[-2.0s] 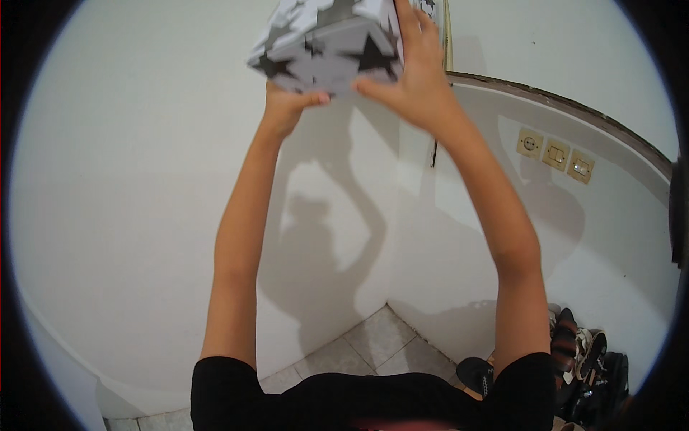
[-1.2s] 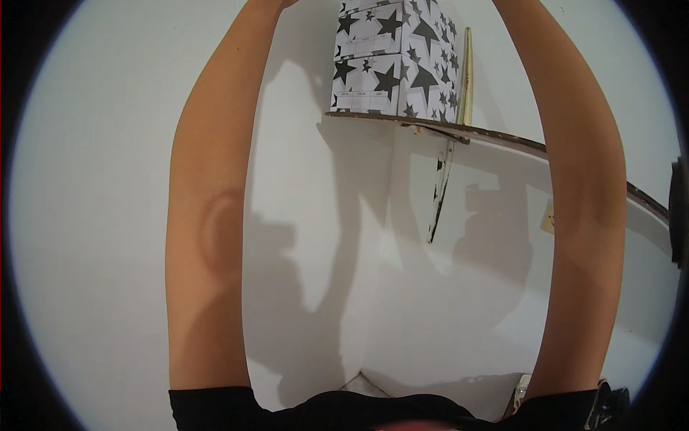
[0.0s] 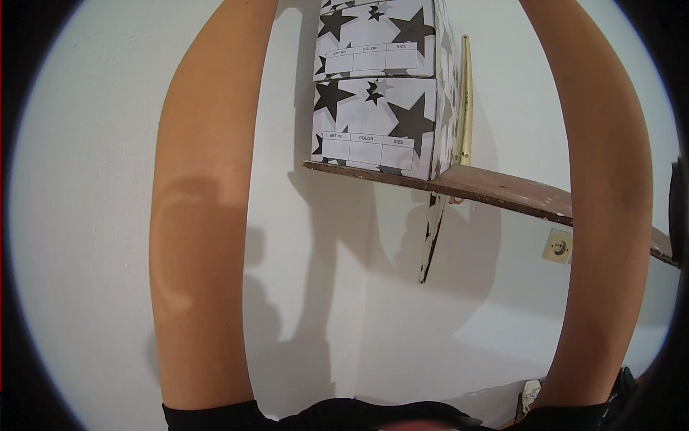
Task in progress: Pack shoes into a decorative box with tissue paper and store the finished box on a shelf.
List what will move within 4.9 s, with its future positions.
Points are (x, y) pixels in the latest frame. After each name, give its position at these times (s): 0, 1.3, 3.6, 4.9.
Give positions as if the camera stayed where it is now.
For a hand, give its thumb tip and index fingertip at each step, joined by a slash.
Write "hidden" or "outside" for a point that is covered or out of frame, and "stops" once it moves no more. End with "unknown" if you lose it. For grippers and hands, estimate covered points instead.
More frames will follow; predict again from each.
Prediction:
left hand: outside outside (639, 290)/(642, 189) unknown
right hand: outside outside (562, 312)/(601, 252) unknown

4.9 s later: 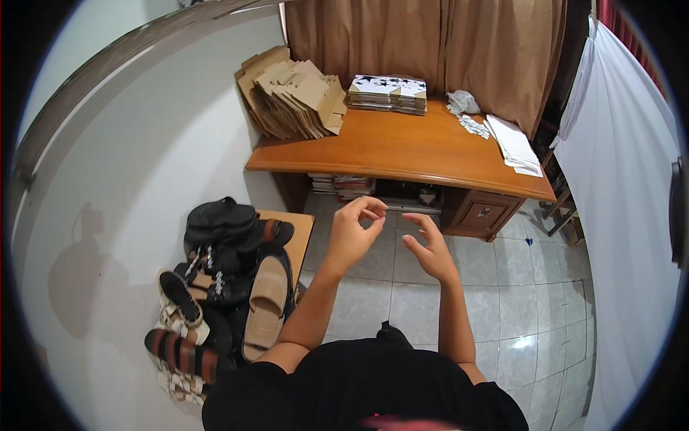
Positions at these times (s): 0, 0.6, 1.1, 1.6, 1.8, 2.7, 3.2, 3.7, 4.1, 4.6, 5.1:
foldable star-patterned shoe box: (389, 86) (389, 86) (389, 86) (389, 86) (388, 88) (394, 71) (414, 73) (410, 86) (419, 97) (410, 111) (411, 126)
left hand: (382, 219)/(382, 210) (388, 140)/(391, 136) (377, 115)/(382, 113) (386, 106)/(385, 103) (386, 109)/(386, 103) (396, 83)/(401, 69) (400, 57)/(403, 48) (406, 70)/(405, 68) (407, 74)/(405, 71) (372, 110)/(372, 112) (366, 127)/(360, 118)
right hand: (402, 241)/(404, 219) (416, 150)/(413, 145) (403, 119)/(403, 118) (409, 107)/(417, 103) (407, 107)/(417, 105) (406, 80)/(409, 81) (429, 90)/(440, 78) (420, 133)/(426, 139) (437, 141)/(437, 142) (455, 128)/(455, 125) (451, 136)/(449, 133)

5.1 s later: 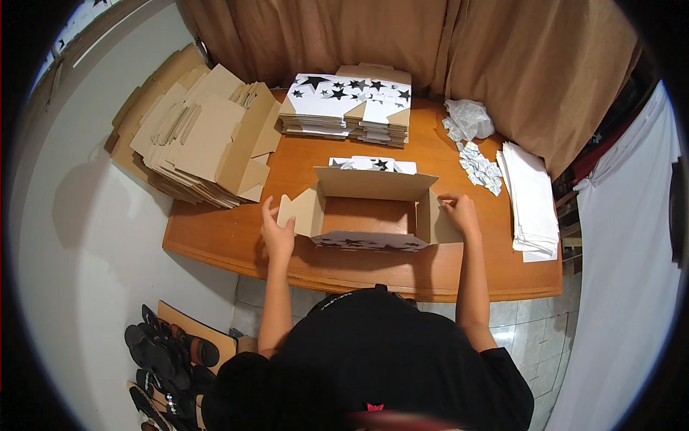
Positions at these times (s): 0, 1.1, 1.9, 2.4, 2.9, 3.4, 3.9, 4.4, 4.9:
left hand: (289, 215)/(279, 198) (340, 244)/(327, 212) (352, 248)/(345, 204) unknown
right hand: (444, 206)/(442, 198) (432, 214)/(433, 196) (454, 211)/(446, 216) (403, 216)/(423, 187) (401, 216)/(420, 188) (392, 214)/(410, 181) (388, 212)/(408, 182) (387, 213)/(407, 182) (385, 217)/(405, 186)

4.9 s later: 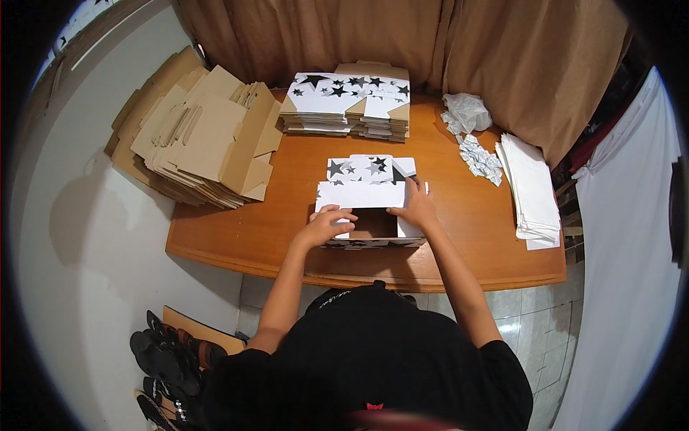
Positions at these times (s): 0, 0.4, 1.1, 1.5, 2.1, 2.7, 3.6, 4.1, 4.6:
foldable star-patterned shoe box: (371, 210) (374, 210) (375, 211) (374, 209) (348, 157) (366, 186) (379, 192) (381, 192) (378, 187)
left hand: (353, 227)/(355, 220) (344, 230)/(338, 217) (346, 216)/(326, 194) (335, 221)/(315, 213) (352, 193)/(307, 168) (393, 240)/(397, 221) (331, 208)/(330, 204) (332, 201)/(325, 186) (443, 215)/(445, 199)
right hand: (392, 211)/(411, 179) (401, 198)/(415, 178) (398, 213)/(412, 184) (400, 211)/(412, 184) (398, 194)/(414, 174) (415, 198)/(410, 200) (415, 213)/(421, 205) (423, 213)/(433, 202) (477, 226)/(482, 219)

